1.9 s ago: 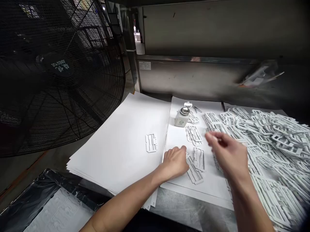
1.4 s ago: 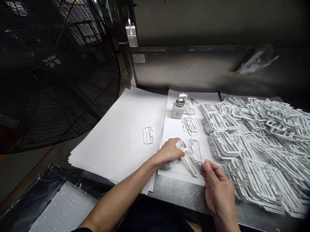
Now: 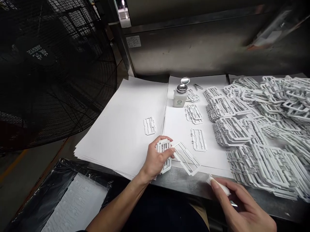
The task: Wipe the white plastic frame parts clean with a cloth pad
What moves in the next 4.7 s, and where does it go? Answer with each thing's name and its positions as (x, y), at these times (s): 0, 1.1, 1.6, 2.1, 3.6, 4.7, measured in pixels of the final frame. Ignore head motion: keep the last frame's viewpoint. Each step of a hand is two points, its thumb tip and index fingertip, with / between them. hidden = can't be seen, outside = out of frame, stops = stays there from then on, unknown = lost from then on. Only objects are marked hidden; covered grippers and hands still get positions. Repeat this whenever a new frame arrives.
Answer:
white cloth pad: (219, 186) (200, 187) (199, 177) (214, 166) (198, 195) (204, 200)
stack of white plastic frames: (164, 155) (168, 159) (172, 160) (170, 170) (174, 162) (170, 163)
white plastic frame: (186, 159) (192, 164) (190, 161) (177, 165) (178, 159) (192, 166)
left hand: (177, 148)/(172, 142) (177, 145)/(179, 144) (186, 151)/(180, 144) (172, 152)/(187, 149) (181, 151)/(187, 150) (188, 157)/(183, 149)
right hand: (213, 182)/(215, 181) (202, 180)/(198, 181) (199, 184)/(194, 174) (214, 172)/(216, 160) (186, 189)/(190, 188) (204, 188)/(199, 184)

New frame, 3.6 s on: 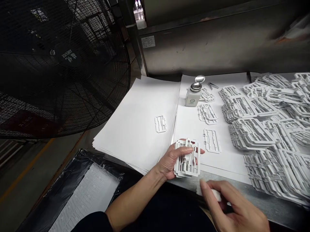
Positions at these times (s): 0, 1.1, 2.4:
white cloth pad: (211, 193) (217, 200) (218, 201)
white plastic frame: (190, 157) (204, 165) (207, 167)
left hand: (194, 149)/(200, 149) (202, 155)/(196, 148) (200, 158)/(198, 151)
right hand: (199, 186)/(202, 186) (217, 188)/(212, 184) (219, 189)/(213, 185)

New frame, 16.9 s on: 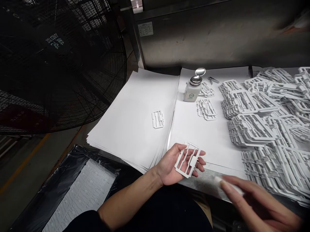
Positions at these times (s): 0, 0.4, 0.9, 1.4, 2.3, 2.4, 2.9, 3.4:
white cloth pad: hidden (228, 161) (202, 153) (196, 155) (194, 160) (213, 148) (226, 146) (232, 160)
white plastic frame: (187, 160) (190, 163) (191, 166) (190, 169) (191, 170) (195, 168) (196, 168) (193, 167)
left hand: (187, 146)/(206, 154) (185, 143)/(210, 160) (188, 148)/(205, 158) (191, 151)/(204, 159) (193, 153)/(205, 161) (193, 153)/(210, 165) (188, 148)/(215, 169) (189, 147)/(214, 166)

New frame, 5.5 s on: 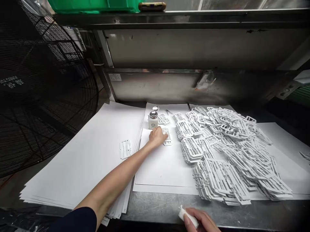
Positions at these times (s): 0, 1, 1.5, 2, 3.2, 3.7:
white cloth pad: hidden outside (301, 190) (289, 175) (293, 175) hidden
white plastic frame: (164, 134) (173, 139) (238, 143) hidden hidden (309, 138)
white plastic frame: hidden (302, 180) (302, 180) (289, 169) (284, 169) (303, 161)
left hand: (166, 135)/(161, 132) (181, 139)/(177, 142) (248, 149)/(238, 150) (267, 154)/(257, 149) unknown

